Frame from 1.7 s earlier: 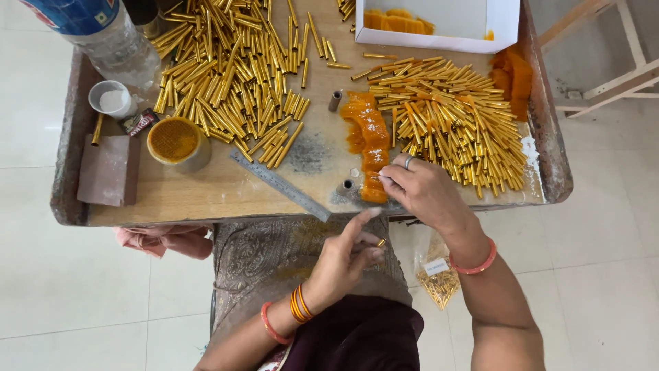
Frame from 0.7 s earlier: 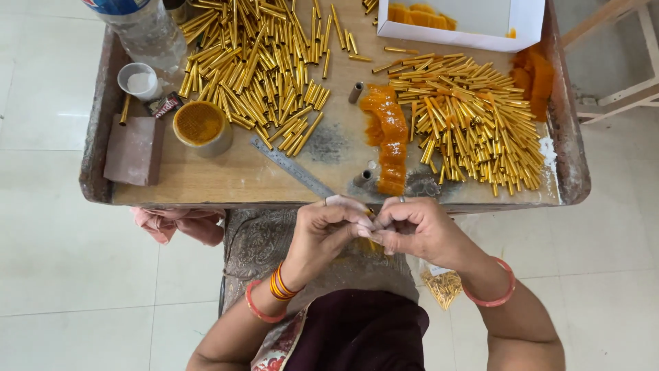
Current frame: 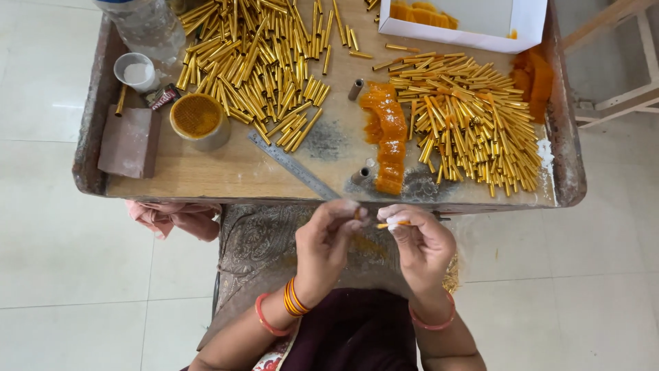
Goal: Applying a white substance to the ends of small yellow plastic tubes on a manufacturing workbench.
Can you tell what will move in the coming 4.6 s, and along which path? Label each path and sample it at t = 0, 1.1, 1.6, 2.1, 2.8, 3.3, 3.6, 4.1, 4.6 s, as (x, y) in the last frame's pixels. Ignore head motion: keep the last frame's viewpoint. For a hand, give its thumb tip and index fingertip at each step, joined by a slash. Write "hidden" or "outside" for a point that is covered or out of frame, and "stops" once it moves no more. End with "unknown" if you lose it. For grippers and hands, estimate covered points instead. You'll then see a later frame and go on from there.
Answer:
gold tube: (392, 225) (362, 220) (389, 194) (353, 253) (400, 230) (365, 222) (374, 231) (376, 234) (371, 242)
left hand: (356, 221)/(361, 211) (353, 225)/(354, 217) (360, 231)/(354, 212) (360, 219)/(376, 230) (376, 240)/(377, 238) (366, 233)/(372, 229) (371, 241)/(375, 234) (375, 247)/(381, 231) (372, 247)/(382, 234)
right hand: (394, 225)/(394, 218) (367, 229)/(368, 211) (382, 193)/(390, 185) (355, 251)/(363, 241) (417, 229)/(417, 222) (382, 230)/(386, 226) (381, 230)/(381, 226) (385, 225)/(383, 224) (432, 218)/(428, 219)

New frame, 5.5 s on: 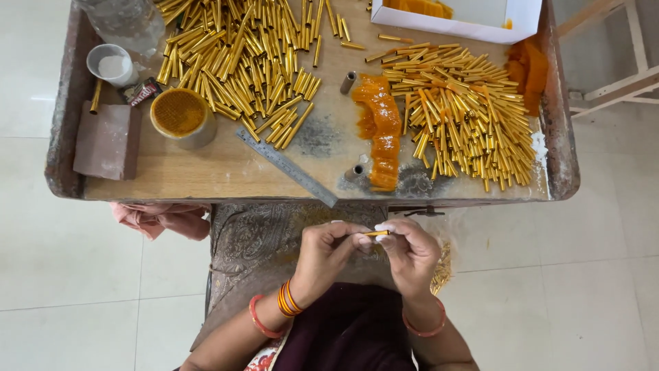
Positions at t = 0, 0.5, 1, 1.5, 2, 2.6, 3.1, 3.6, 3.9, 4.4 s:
gold tube: (376, 234) (432, 174) (408, 210) (389, 202) (377, 176) hidden hidden hidden hidden hidden
gold tube: (298, 126) (298, 126) (298, 126) (298, 126) (298, 126) (319, 122) (315, 169) (319, 169) (322, 169) (301, 154)
left hand: (366, 238)/(368, 232) (374, 229)/(376, 182) (374, 244)/(368, 227) (377, 282)/(372, 277) (318, 183)/(301, 170) (309, 147)/(303, 141) (311, 173)/(330, 138) (309, 164)/(316, 154) (318, 170)/(332, 125) (325, 192)/(329, 185)
right hand: (385, 235)/(391, 227) (415, 185)/(424, 180) (419, 205)/(419, 198) (398, 202)/(401, 192) (359, 180)/(375, 166) (357, 189)/(374, 174) (354, 191)/(370, 177) (352, 194)/(369, 179) (350, 192)/(366, 175) (366, 186)/(374, 163)

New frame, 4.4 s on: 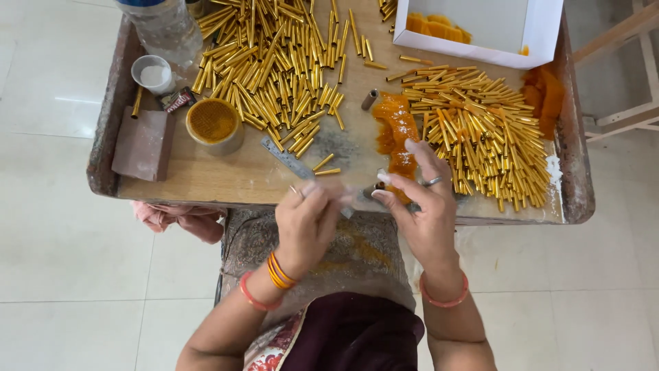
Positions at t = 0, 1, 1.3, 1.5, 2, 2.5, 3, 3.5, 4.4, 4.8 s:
gold tube: hidden (398, 240) (389, 242) (356, 239) (359, 245) (354, 228) (350, 214) (349, 213) (357, 239) (367, 239)
left hand: (339, 199)/(344, 192) (382, 249)/(377, 240) (369, 259)/(364, 232) (362, 249)/(365, 242) (346, 240)/(346, 233) (312, 222)/(312, 207) (332, 220)/(315, 201) (334, 220)/(316, 199) (345, 238)/(346, 226) (335, 219)/(345, 214)
right hand: (378, 195)/(387, 173) (405, 241)/(404, 233) (419, 249)/(418, 239) (375, 255)/(382, 246) (361, 255)/(361, 238) (361, 240)/(359, 229) (360, 228)/(359, 212) (359, 227)/(358, 211) (367, 250)/(366, 235) (378, 251)/(377, 238)

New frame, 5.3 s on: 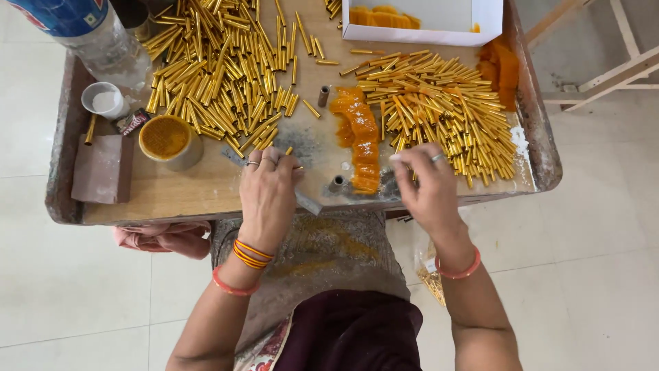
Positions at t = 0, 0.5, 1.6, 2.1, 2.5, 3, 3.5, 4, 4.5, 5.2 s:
gold tube: (297, 168) (371, 234) (347, 226) (341, 254) (360, 238) (340, 237) (339, 231) (362, 221) (362, 231) (367, 231)
left hand: (299, 169)/(295, 166) (369, 240)/(365, 203) (345, 242)/(346, 237) (337, 240)/(346, 245) (330, 243)/(328, 236) (328, 240)/(324, 235) (333, 241)/(324, 232) (333, 241)/(324, 223) (348, 252)/(337, 230) (360, 240)/(363, 214)
right hand: (395, 163)/(396, 155) (377, 180)/(380, 176) (357, 248)/(358, 245) (347, 245)/(351, 237) (362, 237)/(360, 231) (341, 243)/(345, 220) (339, 231)/(341, 221) (369, 213)/(370, 208) (375, 224)/(375, 221) (373, 183)/(375, 177)

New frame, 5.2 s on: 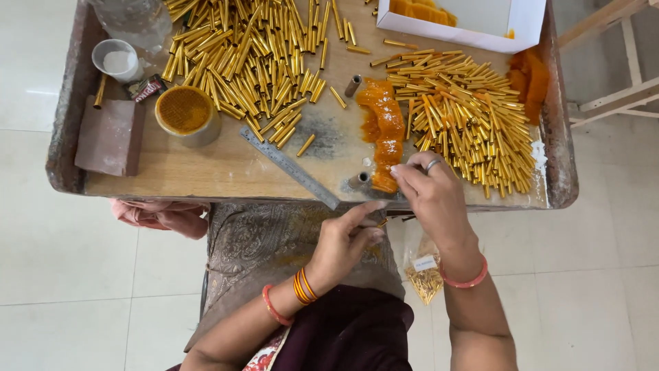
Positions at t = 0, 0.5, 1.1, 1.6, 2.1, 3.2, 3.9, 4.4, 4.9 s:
gold tube: (381, 223) (377, 227) (346, 215) (357, 225) (364, 231) (382, 190) (380, 190) (384, 185) hidden
left hand: (374, 231)/(380, 205) (372, 237)/(375, 220) (350, 224)/(344, 198) (347, 225)/(346, 219) (343, 227)/(351, 221) (297, 194)/(289, 188) (334, 218)/(323, 206) (315, 143)/(322, 114) (338, 102)/(338, 95)
right hand: (397, 174)/(399, 168) (400, 176)/(403, 171) (363, 257)/(377, 225) (381, 254)/(392, 247) (375, 249)/(385, 239) (378, 191)/(384, 186) (388, 191)/(400, 184) (361, 184)/(377, 170) (361, 185)/(374, 170)

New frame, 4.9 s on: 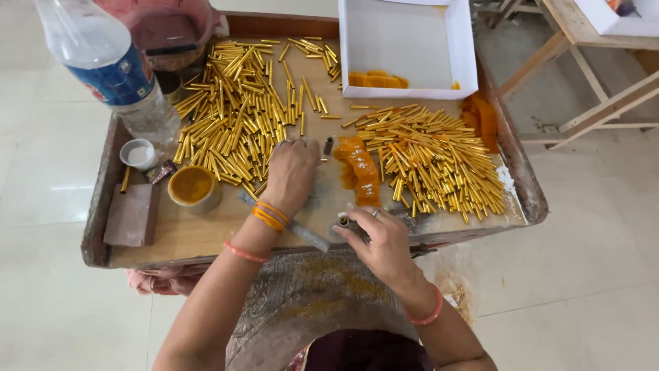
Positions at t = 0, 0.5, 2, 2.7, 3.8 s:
gold tube: hidden hidden (339, 291) (382, 285) (340, 299)
gold tube: (322, 160) (315, 210) (307, 216) stops
left hand: (314, 166)/(313, 160) (308, 218)/(308, 211) (345, 273)/(362, 269) (364, 294)/(361, 291) (331, 288)/(330, 288)
right hand: (337, 230)/(346, 215) (337, 232)/(345, 217) (349, 286)/(349, 280) (390, 283)/(390, 276) (346, 310)/(338, 290)

